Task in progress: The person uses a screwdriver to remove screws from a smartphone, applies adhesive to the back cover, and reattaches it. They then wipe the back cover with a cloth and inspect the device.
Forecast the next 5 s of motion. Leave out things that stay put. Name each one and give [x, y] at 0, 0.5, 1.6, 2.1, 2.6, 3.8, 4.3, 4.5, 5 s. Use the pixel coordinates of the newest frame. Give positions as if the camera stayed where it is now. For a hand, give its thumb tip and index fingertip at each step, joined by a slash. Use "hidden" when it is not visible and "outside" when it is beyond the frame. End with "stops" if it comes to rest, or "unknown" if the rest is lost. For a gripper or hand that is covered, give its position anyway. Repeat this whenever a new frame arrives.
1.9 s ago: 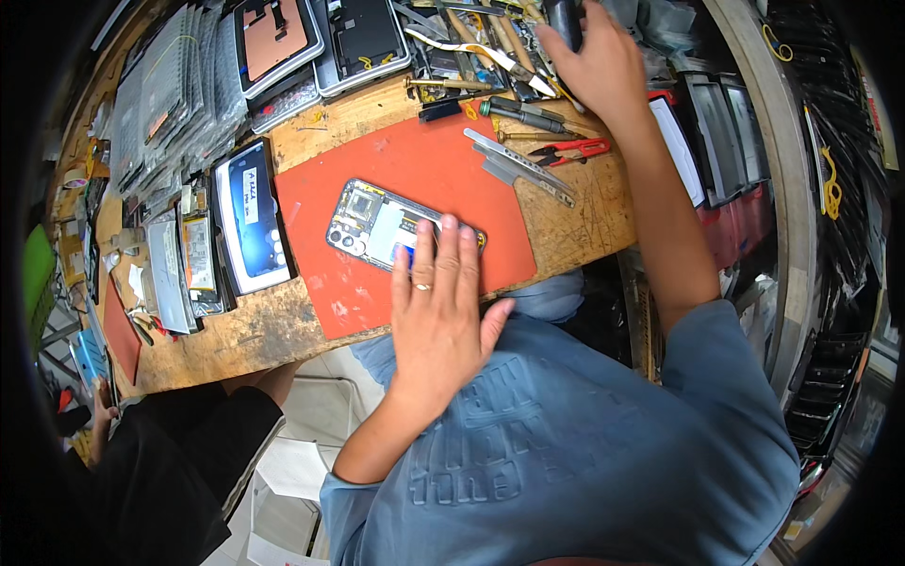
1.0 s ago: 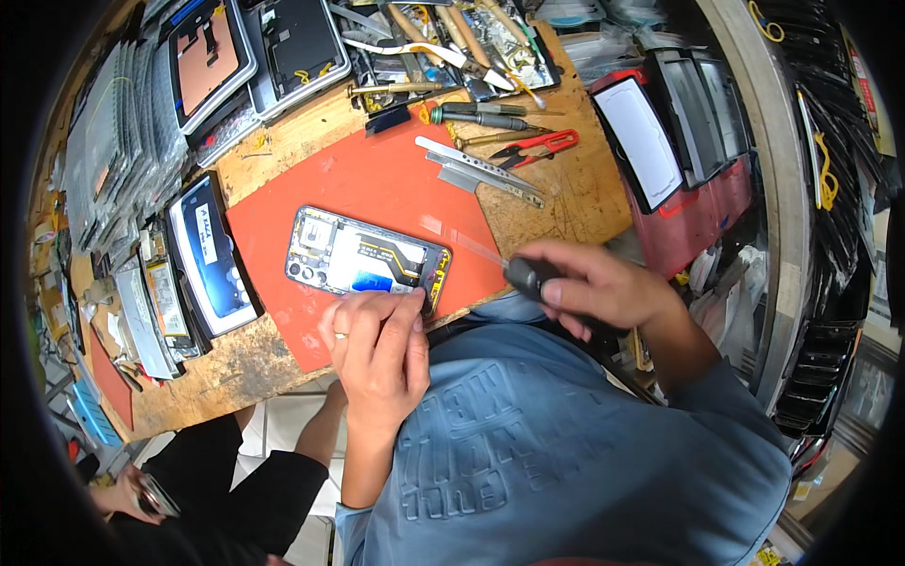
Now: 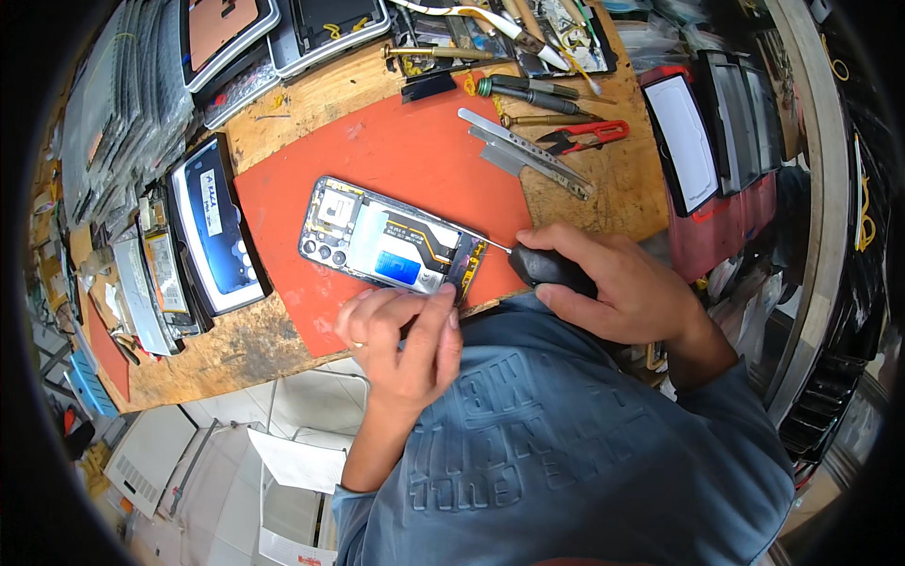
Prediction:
black electric screwdriver tool: [554, 270] [536, 260] [471, 137] [438, 78] [427, 109] [582, 322] [589, 318] [590, 311] [584, 308]
left hand: [447, 314]/[448, 288] [457, 329]/[430, 328] [466, 327]/[459, 314] [465, 328]/[456, 324] [469, 330]/[461, 317] [394, 320]/[396, 287] [459, 311]/[419, 273] [459, 309]/[414, 270] [459, 310]/[412, 275]
right hand: [547, 295]/[524, 236] [527, 286]/[507, 222] [478, 164]/[430, 124] [461, 102]/[397, 87] [459, 120]/[380, 99] [586, 347]/[547, 296] [595, 343]/[556, 293] [598, 333]/[555, 286] [590, 332]/[544, 288]

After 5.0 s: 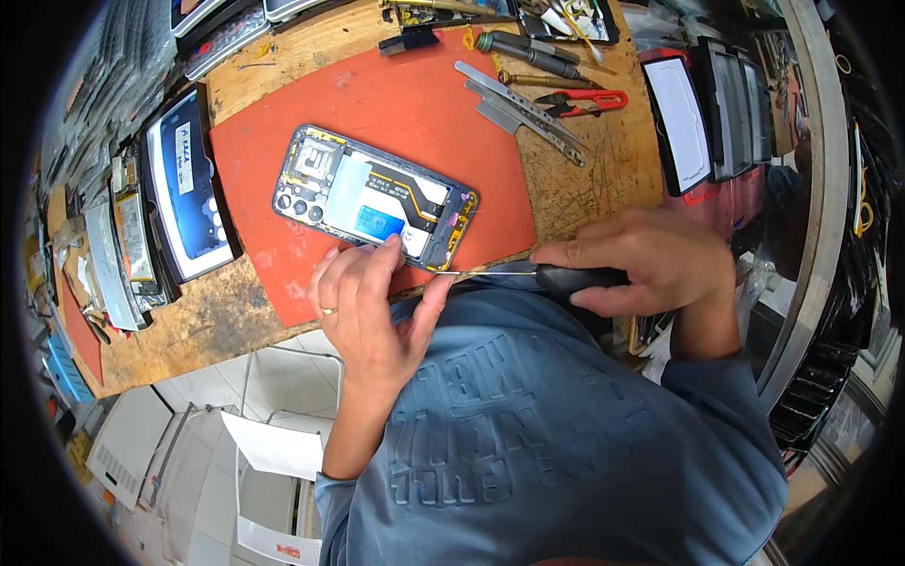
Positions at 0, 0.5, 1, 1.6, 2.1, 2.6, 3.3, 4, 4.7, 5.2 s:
smartphone with exposed internals: [373, 197] [371, 193] [371, 193] [371, 193] [371, 193] [371, 193] [371, 193] [369, 206] [368, 216] [366, 214]
black electric screwdriver tool: [577, 280] [552, 304] [536, 295] [509, 288] [485, 277] [461, 268] [423, 265] [462, 272] [544, 319] [539, 316]
left hand: [442, 279]/[394, 237] [376, 289]/[306, 265] [340, 295]/[294, 269] [318, 291]/[274, 269] [404, 308]/[404, 270] [410, 305]/[417, 266] [417, 306]/[410, 290] [386, 290]/[378, 235] [444, 262]/[445, 216] [456, 265]/[458, 213]
right hand: [583, 306]/[535, 257] [550, 327]/[515, 274] [532, 321]/[494, 263] [508, 313]/[468, 248] [485, 302]/[449, 240] [457, 298]/[428, 236] [415, 291]/[399, 224] [459, 285]/[412, 210] [543, 306]/[499, 265] [541, 306]/[502, 266]

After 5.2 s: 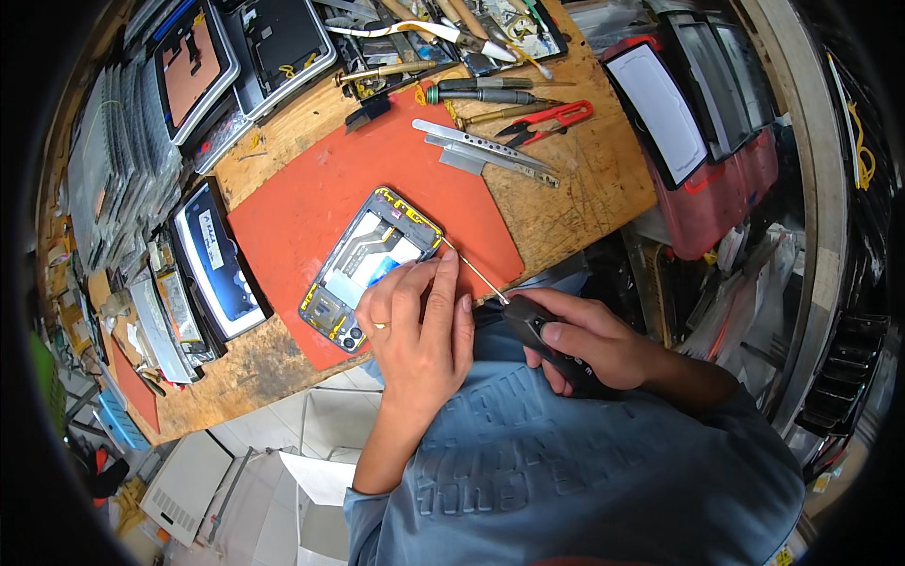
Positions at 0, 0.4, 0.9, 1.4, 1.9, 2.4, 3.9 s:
black electric screwdriver tool: [544, 337] [547, 330] [543, 331] [531, 316] [525, 288] [548, 217] [525, 149]
left hand: [462, 299]/[451, 254] [462, 298]/[452, 254] [462, 298]/[451, 256] [463, 300]/[455, 262] [465, 302]/[455, 262] [362, 297]/[318, 260] [423, 278]/[383, 222]
right hand: [542, 327]/[506, 294] [541, 325]/[509, 290] [537, 325]/[505, 294] [526, 316]/[507, 270] [515, 281]/[498, 244] [533, 247]/[521, 179] [541, 170]/[487, 144]

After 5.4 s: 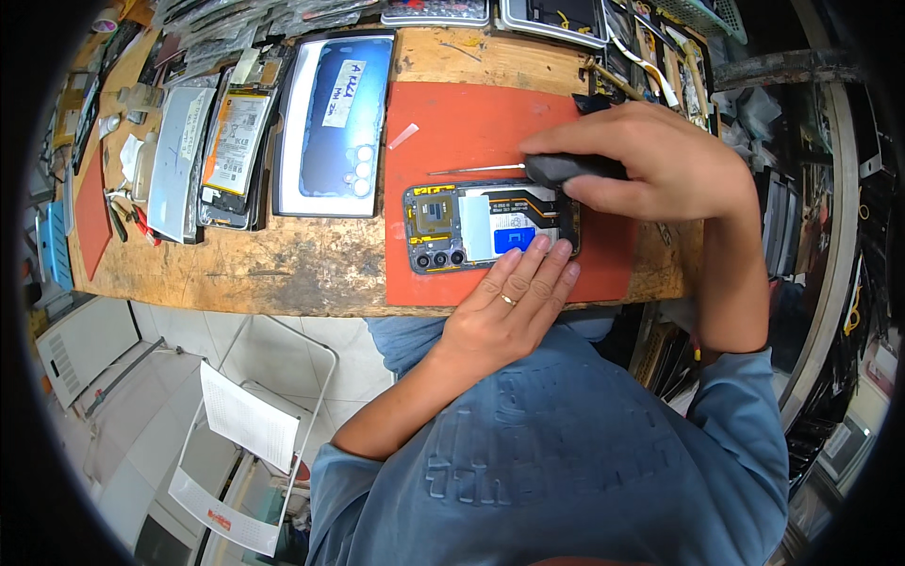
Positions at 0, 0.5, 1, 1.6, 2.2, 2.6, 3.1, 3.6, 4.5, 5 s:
black electric screwdriver tool: [568, 168] [568, 176] [566, 196] [565, 192] [562, 197] [563, 199] [565, 216] [616, 333] [696, 88] [696, 88]
right hand: [584, 190]/[540, 146] [575, 199]/[534, 156] [579, 209]/[531, 167] [576, 205]/[531, 167] [578, 218]/[532, 171] [581, 219]/[532, 171] [584, 240]/[529, 189] [636, 369]/[601, 321] outside [686, 100]/[695, 78]

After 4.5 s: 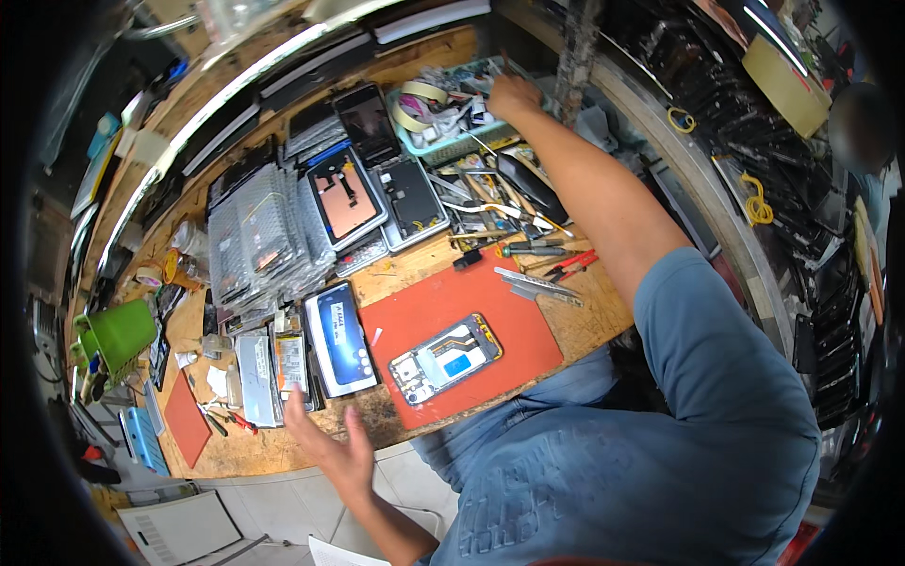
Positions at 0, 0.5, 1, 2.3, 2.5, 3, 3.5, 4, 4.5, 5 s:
gray and red adhesive tube: hidden [480, 214] [479, 254] [436, 339] [429, 339] [418, 322] [416, 318] [459, 319] [507, 320] [536, 351]
small white tube cap: hidden [430, 222] hidden [380, 453] [372, 456] [383, 441] [394, 430] [486, 408] stops
left hand: [342, 409]/[301, 387] [468, 391]/[469, 336] [438, 405]/[438, 394] [353, 456]/[394, 459] [350, 456]/[383, 458] [368, 439]/[389, 446] [386, 431]/[396, 431] [487, 407]/[479, 402] [491, 409]/[477, 405] [478, 408]/[473, 409]
right hand: [492, 98]/[498, 94] [487, 228]/[489, 204] [465, 278]/[480, 275] [412, 346]/[421, 352] [405, 345]/[416, 354] [397, 324]/[407, 326] [399, 321]/[409, 312] [444, 322]/[442, 307] [492, 316]/[486, 304] [531, 347]/[519, 329]

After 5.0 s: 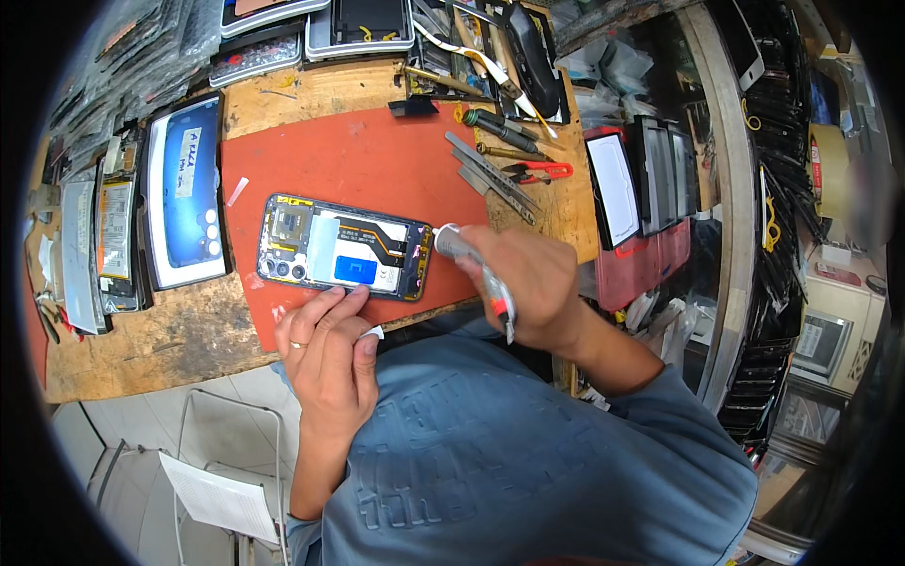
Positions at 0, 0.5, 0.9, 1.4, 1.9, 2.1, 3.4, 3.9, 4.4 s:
gray and red adhesive tube: [478, 269] [455, 352] [433, 372] [371, 373] [315, 367] [296, 364] [364, 139] [381, 154] [378, 174]
small white tube cap: [375, 333] [379, 346] [373, 346] [162, 353] [147, 367] [151, 361] [159, 344] [163, 330] [164, 329]
left hand: [372, 329]/[363, 328] [370, 337]/[363, 339] [362, 336]/[356, 341] [156, 367]/[158, 343] [143, 377]/[141, 344] [144, 371]/[146, 341] [156, 348]/[155, 330] [163, 334]/[153, 320] [163, 331]/[155, 318]
right hand: [467, 260]/[467, 231] [438, 342]/[438, 314] [406, 367]/[410, 342] [353, 358]/[349, 348] [301, 352]/[294, 345] [281, 357]/[278, 341] [309, 141]/[321, 151] [332, 157]/[340, 173] [330, 177]/[336, 186]

